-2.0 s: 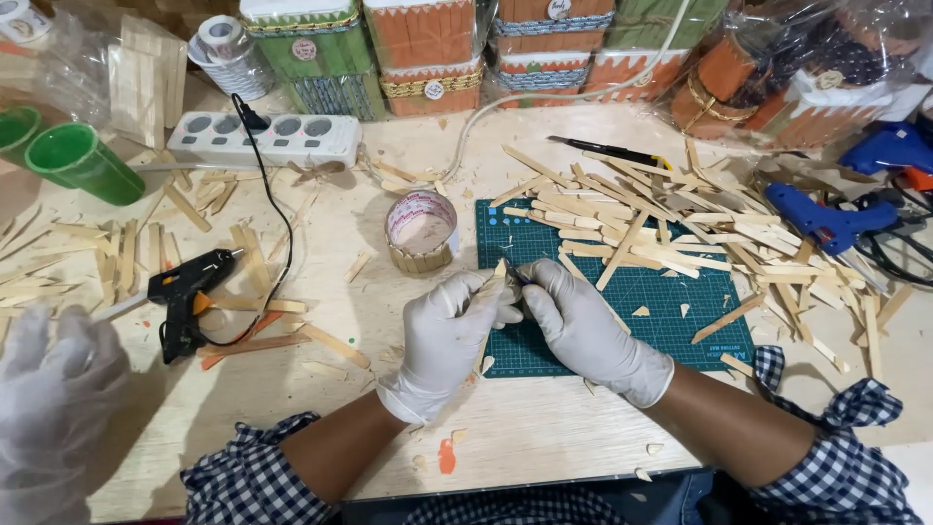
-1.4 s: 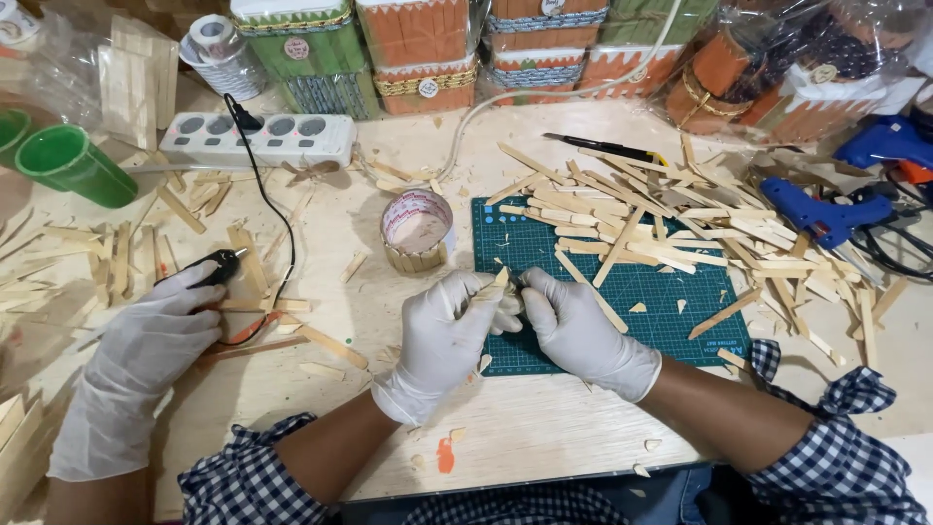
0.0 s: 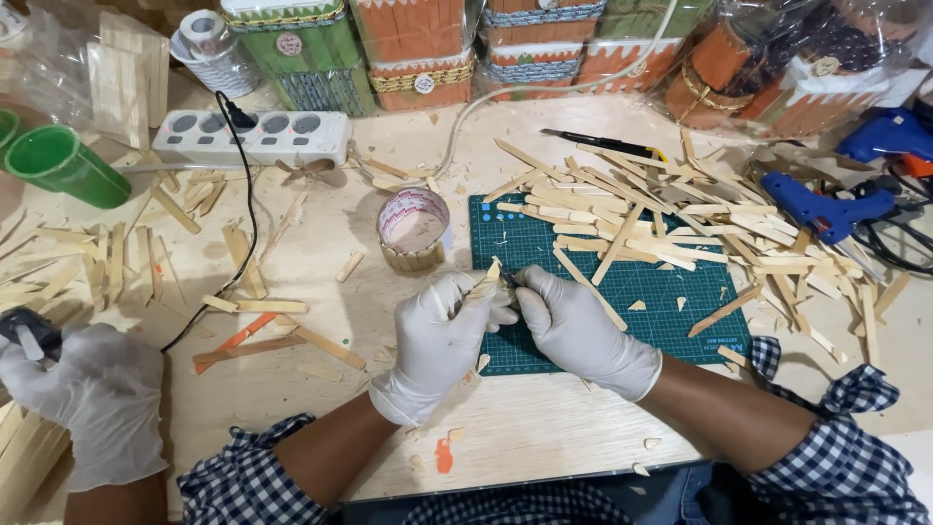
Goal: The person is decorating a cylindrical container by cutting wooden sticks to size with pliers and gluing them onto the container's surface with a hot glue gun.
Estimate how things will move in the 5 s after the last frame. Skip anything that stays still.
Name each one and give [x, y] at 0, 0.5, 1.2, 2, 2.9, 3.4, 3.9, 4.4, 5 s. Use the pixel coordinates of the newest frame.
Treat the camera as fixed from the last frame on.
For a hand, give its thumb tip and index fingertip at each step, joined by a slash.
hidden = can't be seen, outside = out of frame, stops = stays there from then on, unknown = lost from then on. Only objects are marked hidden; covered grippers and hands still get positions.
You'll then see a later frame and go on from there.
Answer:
blue-handled cutting pliers: [516, 287] [515, 281] [515, 284] [537, 269] [603, 208] [595, 215] [530, 277] [516, 273] [515, 272]
pointed wooden craft stick: [485, 292] [482, 292] [485, 291] [484, 287] [511, 243] [508, 260] [480, 231] [487, 238] [490, 242]
left hand: [501, 288]/[506, 291] [494, 285]/[500, 291] [500, 283]/[503, 286] [478, 259]/[479, 264] [515, 288]/[505, 277] [505, 268]/[507, 275] [468, 247]/[472, 247] [475, 250]/[484, 257] [478, 251]/[488, 261]
right hand: [524, 285]/[513, 294] [525, 282]/[508, 284] [522, 284]/[510, 284] [495, 298]/[501, 274] [552, 234]/[566, 209] [540, 247]/[557, 218] [532, 272]/[517, 284] [534, 277]/[510, 276] [537, 277]/[511, 277]

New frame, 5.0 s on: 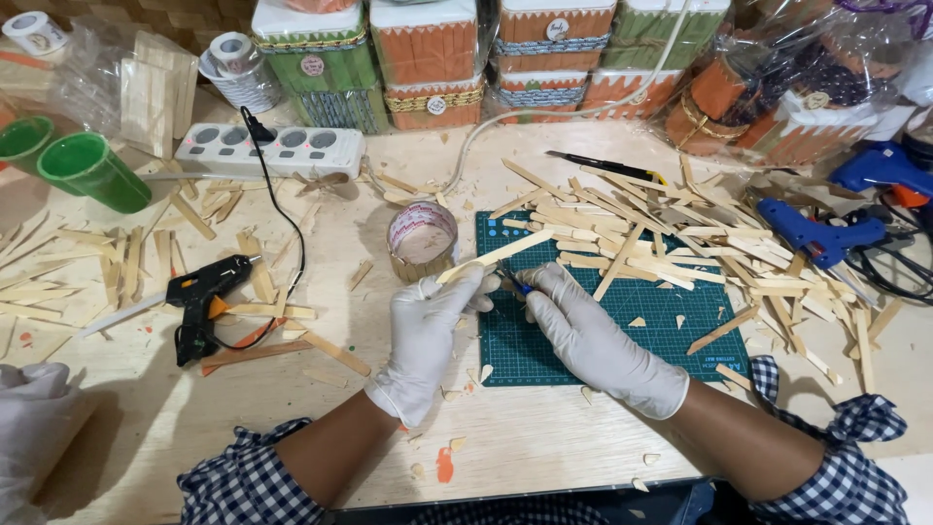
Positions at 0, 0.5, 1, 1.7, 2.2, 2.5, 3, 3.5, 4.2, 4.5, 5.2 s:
blue-handled cutting pliers: [519, 286] [520, 286] [520, 287] [521, 286] [527, 290] [533, 294] [520, 287] [539, 301] [579, 245] [545, 289] [544, 292]
pointed wooden craft stick: [496, 255] [496, 257] [496, 257] [500, 258] [503, 262] [502, 266] [498, 265] [508, 275] [490, 282] [487, 292] [503, 278]
left hand: [484, 263]/[494, 273] [479, 265]/[490, 268] [479, 270]/[488, 263] [483, 272]/[489, 267] [501, 273]/[497, 269] [502, 275]/[500, 278] [502, 277]/[497, 277] [511, 292]/[507, 295] [481, 284]/[476, 279] [501, 273]/[496, 273] [509, 299]/[513, 286]
right hand: [540, 291]/[515, 290] [535, 291]/[517, 294] [531, 294]/[513, 292] [533, 296]/[514, 295] [536, 299]/[526, 307] [535, 295]/[523, 296] [535, 287]/[509, 284] [521, 299]/[528, 302] [541, 268]/[542, 261] [508, 333]/[522, 327] [499, 318]/[509, 314]

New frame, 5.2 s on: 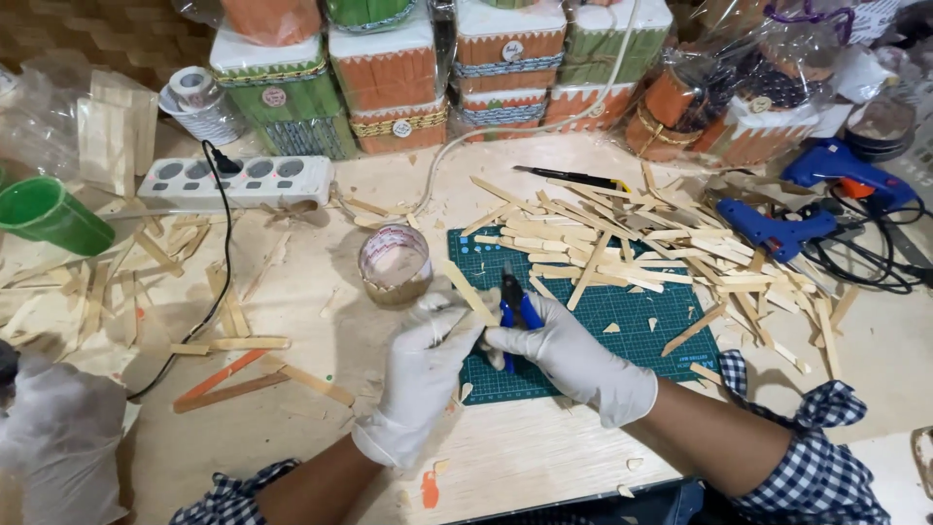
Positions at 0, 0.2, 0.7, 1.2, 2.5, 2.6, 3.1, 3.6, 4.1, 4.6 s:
pointed wooden craft stick: [472, 296] [450, 283] [462, 275] [466, 269] [476, 274] [476, 273] [478, 276] [486, 282] [492, 291] [496, 297]
left hand: [479, 316]/[482, 303] [456, 309]/[457, 295] [453, 307]/[455, 289] [453, 305]/[461, 291] [453, 302]/[457, 292] [451, 303]/[458, 292] [452, 306]/[459, 292] [457, 317]/[464, 305] [463, 322]/[469, 315] [469, 322]/[473, 325]
right hand: [472, 336]/[481, 331] [491, 310]/[490, 306] [517, 313]/[497, 289] [509, 311]/[500, 284] [506, 317]/[497, 293] [502, 316]/[494, 291] [507, 317]/[494, 297] [509, 317]/[492, 301] [504, 324]/[520, 322] [511, 316]/[523, 318]

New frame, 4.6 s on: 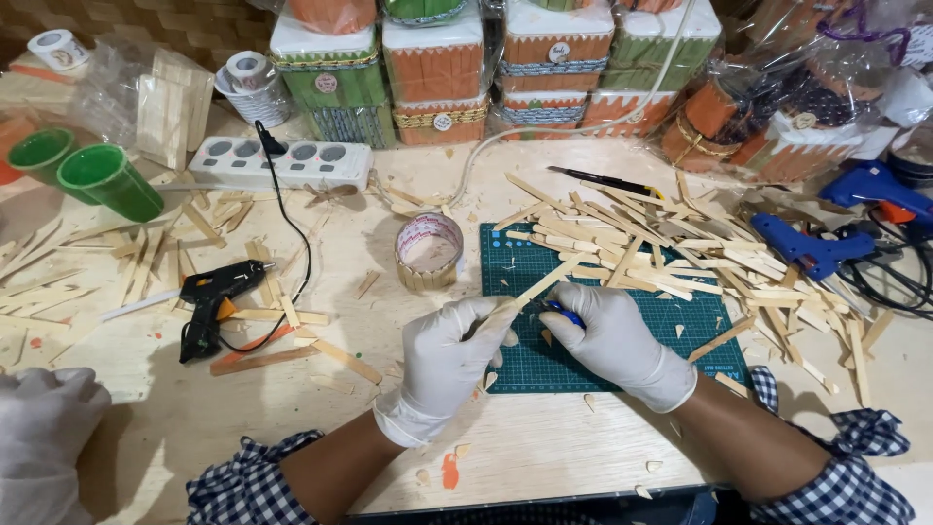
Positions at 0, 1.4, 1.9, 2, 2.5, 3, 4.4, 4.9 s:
blue-handled cutting pliers: [555, 311] [538, 302] [546, 303] [546, 303] [586, 265] [600, 263] [610, 270] [610, 262]
pointed wooden craft stick: [536, 287] [526, 278] [526, 277] [526, 277] [523, 270] [545, 299] [552, 308] [532, 332]
left hand: [508, 309]/[512, 312] [502, 302]/[502, 291] [499, 303]/[501, 290] [500, 303]/[503, 292] [497, 292]/[505, 287] [527, 321]/[533, 310] [534, 320]/[546, 322] [534, 328]/[538, 329]
right hand: [543, 311]/[555, 314] [539, 306]/[536, 315] [537, 304]/[536, 313] [538, 302]/[537, 316] [549, 283]/[551, 270] [547, 284]/[552, 274] [552, 293]/[564, 275] [554, 283]/[560, 275]

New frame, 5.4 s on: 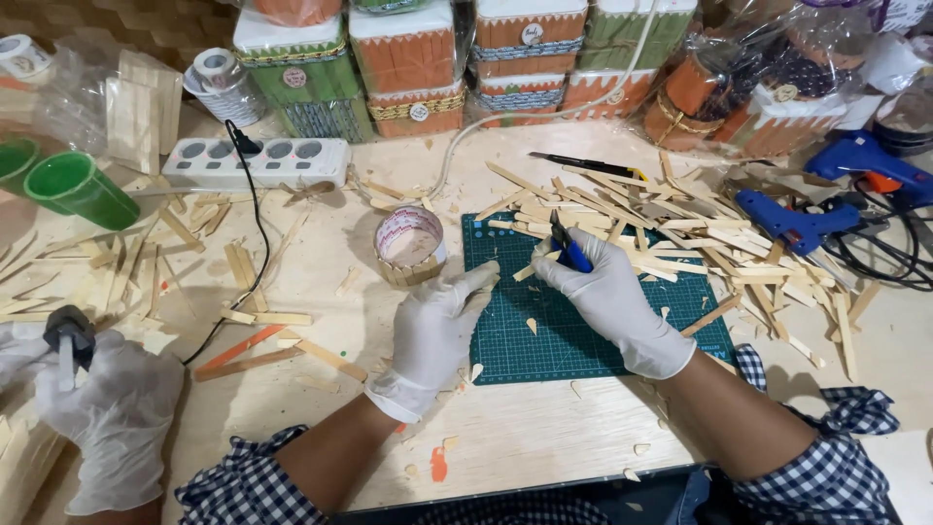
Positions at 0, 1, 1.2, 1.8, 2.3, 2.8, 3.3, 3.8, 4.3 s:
blue-handled cutting pliers: [569, 248] [563, 271] [554, 301] [562, 262] [540, 285] [518, 303] [508, 285] [511, 288] [528, 295]
pointed wooden craft stick: [478, 289] [482, 295] [468, 289] [467, 291] [462, 294] [458, 299] [476, 297] stops
short cut piece of wooden stick: [532, 267] [524, 285] [516, 299] [509, 286] [499, 296] [474, 281] stops
left hand: [486, 290]/[492, 264] [500, 295]/[497, 290] [488, 295]/[485, 290] [492, 284]/[495, 283] [487, 286]/[488, 285] [476, 286]/[483, 283] [471, 280]/[474, 265] [464, 282]/[472, 265] [462, 288]/[469, 276]
right hand: [531, 262]/[537, 256] [510, 287]/[518, 276] [505, 307]/[514, 294] [523, 286]/[520, 275] [501, 309]/[503, 300] [505, 298]/[492, 301] [523, 289]/[504, 280] [520, 291]/[503, 284] [514, 291]/[508, 285]

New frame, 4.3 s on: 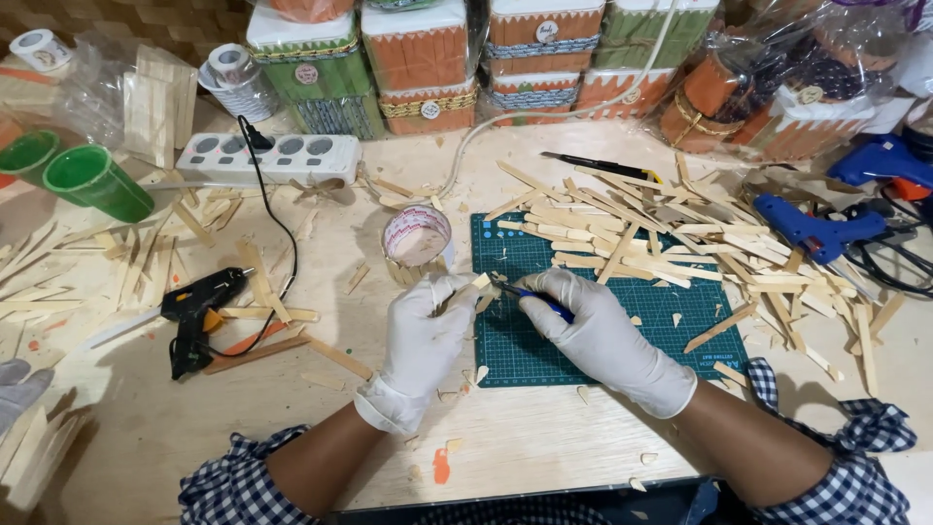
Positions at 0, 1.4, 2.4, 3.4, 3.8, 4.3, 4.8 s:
blue-handled cutting pliers: [536, 299] [568, 258] [560, 274] [557, 280] [559, 281] [593, 232] [614, 231]
pointed wooden craft stick: [483, 303] [485, 304] [485, 295] [489, 274] [495, 278] [524, 325] [412, 218]
short cut piece of wooden stick: [477, 284] [513, 274] [522, 309] stops
left hand: [469, 290]/[476, 277] [517, 303]/[505, 283] [475, 315]/[476, 295] [478, 289]/[479, 277] [487, 296]/[488, 282] [503, 328]/[509, 314] [411, 234]/[408, 219]
right hand: [522, 294]/[516, 287] [535, 276]/[534, 288] [534, 287]/[536, 260] [539, 282]/[538, 265] [540, 279]/[542, 278] [582, 247]/[604, 219] [661, 176]/[659, 185]

